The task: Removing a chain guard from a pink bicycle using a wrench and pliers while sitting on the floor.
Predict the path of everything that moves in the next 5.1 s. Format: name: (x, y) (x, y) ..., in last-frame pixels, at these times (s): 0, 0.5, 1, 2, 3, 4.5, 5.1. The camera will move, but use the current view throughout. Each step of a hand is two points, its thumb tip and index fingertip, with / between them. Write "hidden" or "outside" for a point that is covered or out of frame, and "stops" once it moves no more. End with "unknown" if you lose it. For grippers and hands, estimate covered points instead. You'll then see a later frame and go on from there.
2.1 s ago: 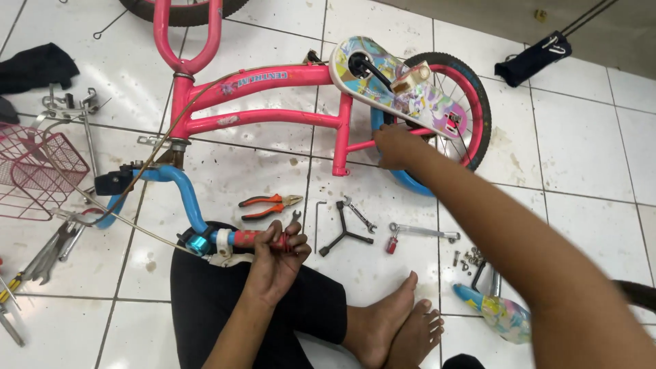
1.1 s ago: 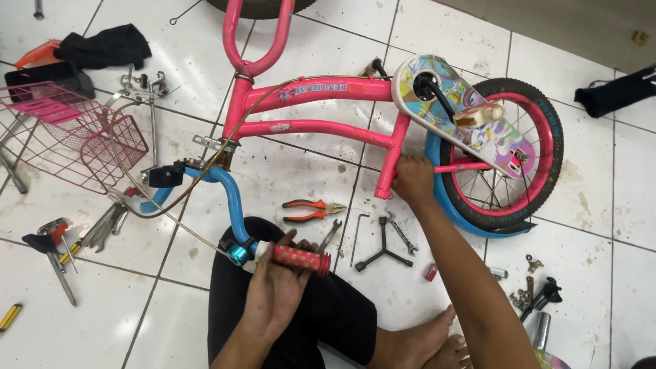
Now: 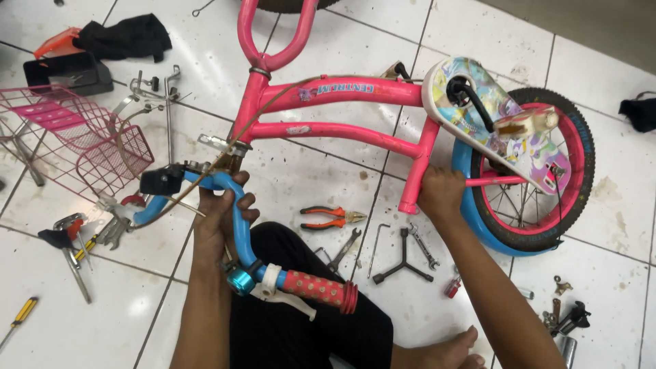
pink children's bicycle: (387, 119) (384, 130) (369, 132) (358, 140) stops
dark open-ended wrench: (345, 249) (345, 249) (345, 249) (345, 249) (455, 254) (573, 238) (526, 265)
left hand: (228, 195)/(214, 175) (247, 210)/(243, 184) (248, 223)/(243, 196) (438, 227)/(407, 232) (445, 238)/(434, 242) (530, 240)/(522, 238) (466, 270)/(466, 273)
right hand: (426, 180)/(425, 180) (429, 191)/(426, 188) (418, 193)/(419, 188) (491, 226)/(489, 217) (437, 255)/(438, 261) (562, 251)/(557, 247) (520, 268)/(519, 267)

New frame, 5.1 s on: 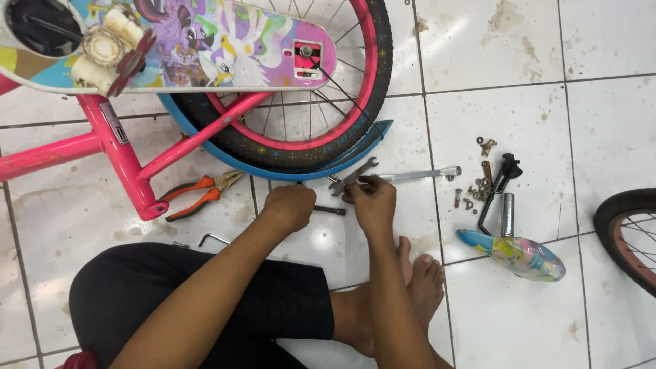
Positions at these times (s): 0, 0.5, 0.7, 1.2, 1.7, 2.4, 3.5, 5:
pink children's bicycle: (72, 113) (72, 113) (72, 113) (72, 113) (72, 113) (72, 113) (60, 101) (39, 85)
long silver ring wrench: (415, 175) (416, 178) (427, 178) (343, 170) (372, 98) (361, 87) (379, 24) outside
left hand: (299, 210)/(298, 215) (324, 205)/(318, 201) (335, 192)/(339, 185) (322, 136)/(323, 133) (266, 75)/(271, 86) (262, 84)/(271, 86) (267, 79)/(249, 89) (258, 77)/(244, 88)
right hand: (350, 183)/(358, 178) (400, 183)/(396, 177) (414, 174)/(416, 165) (323, 179)/(336, 149) (369, 106)/(361, 110) (361, 88)/(359, 92) (378, 12)/(371, 5) outside

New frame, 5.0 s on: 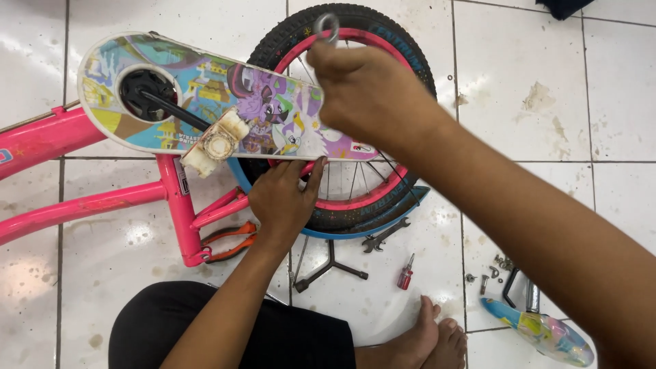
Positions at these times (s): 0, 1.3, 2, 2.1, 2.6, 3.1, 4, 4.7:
pink children's bicycle: (123, 159) (128, 191) (128, 191) (128, 191) (140, 196) (141, 198) (146, 183) (129, 172)
long silver ring wrench: (338, 67) (466, 117) (389, 198) (387, 195) (383, 193) (383, 193) (386, 189) (437, 107)
left hand: (319, 160)/(302, 166) (359, 188)/(353, 187) (297, 201)/(275, 210) (295, 213)/(264, 192) (313, 236)/(301, 195) (388, 259)/(388, 257) (376, 254)/(387, 236) (309, 160)/(312, 144)
right hand: (373, 80)/(360, 91) (468, 130)/(471, 108) (383, 213)/(395, 210) (379, 210)/(389, 205) (378, 202)/(383, 200) (373, 198)/(383, 195) (376, 199)/(384, 194) (455, 109)/(436, 98)

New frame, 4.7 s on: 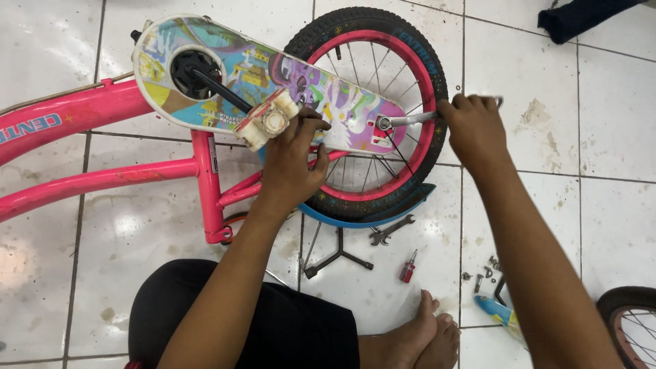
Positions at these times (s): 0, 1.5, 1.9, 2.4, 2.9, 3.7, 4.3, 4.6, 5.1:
long silver ring wrench: (441, 113) (347, 60) (349, 78) (391, 209) (412, 193) (399, 187) (380, 185) (396, 183) (442, 115)
left hand: (321, 148)/(326, 132) (358, 171)/(354, 126) (376, 174)/(382, 163) (381, 177)/(382, 178) (344, 163)/(354, 149) stops
right hand: (457, 116)/(440, 105) (360, 78)/(366, 84) (354, 110)/(352, 116) (408, 230)/(407, 222) (410, 213)/(402, 216) (398, 205)/(396, 204) (371, 202)/(370, 213) (386, 204)/(386, 213) (453, 115)/(458, 106)

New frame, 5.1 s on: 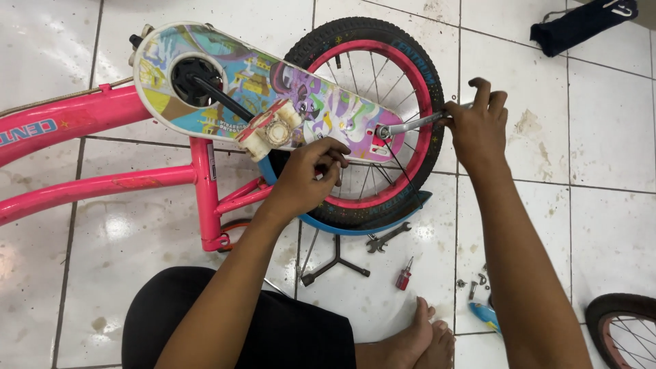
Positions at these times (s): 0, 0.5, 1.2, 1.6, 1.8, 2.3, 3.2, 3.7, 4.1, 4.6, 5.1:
long silver ring wrench: (433, 118) (407, 72) (329, 117) (346, 138) (339, 146) (350, 174) (434, 106) (382, 73) (341, 126) (342, 137) (338, 134)
left hand: (334, 166)/(349, 154) (332, 171)/(345, 155) (329, 164)/(339, 139) (327, 159)/(330, 129) (322, 157)/(311, 132) (314, 218)/(326, 181) (339, 170)/(341, 149) (330, 160)/(331, 142) (328, 166)/(339, 141) (310, 145)/(321, 126) (320, 155)/(284, 106)
right hand: (444, 118)/(448, 110) (406, 55)/(406, 48) (300, 122)/(296, 96) (303, 145)/(303, 141) (305, 158)/(303, 149) (332, 182)/(357, 177) (438, 113)/(427, 97) (381, 88)/(371, 61) (322, 137)/(319, 110) (341, 139)/(326, 126) (319, 141)/(320, 124)

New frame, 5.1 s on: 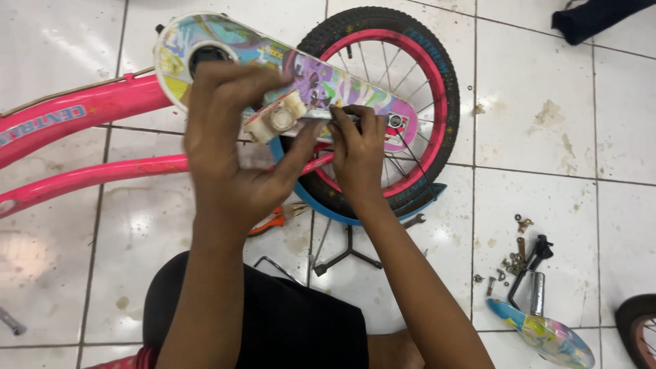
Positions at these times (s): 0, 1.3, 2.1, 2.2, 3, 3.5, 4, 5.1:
long silver ring wrench: (346, 117) (347, 154) (446, 114) (443, 94) (362, 140) (378, 190) (424, 179) (360, 112)
left hand: (325, 125)/(289, 74) (312, 122)/(304, 86) (384, 174)/(391, 163) (379, 162)/(388, 151) (345, 151)/(352, 129) (373, 198)/(366, 200) (412, 217)/(417, 218) (333, 115)/(340, 57)
right hand: (328, 123)/(330, 107) (342, 143)/(362, 143) (430, 121)/(417, 119) (422, 113)/(413, 108) (371, 149)/(355, 138) (380, 170)/(389, 157) (413, 174)/(410, 156) (357, 126)/(356, 126)

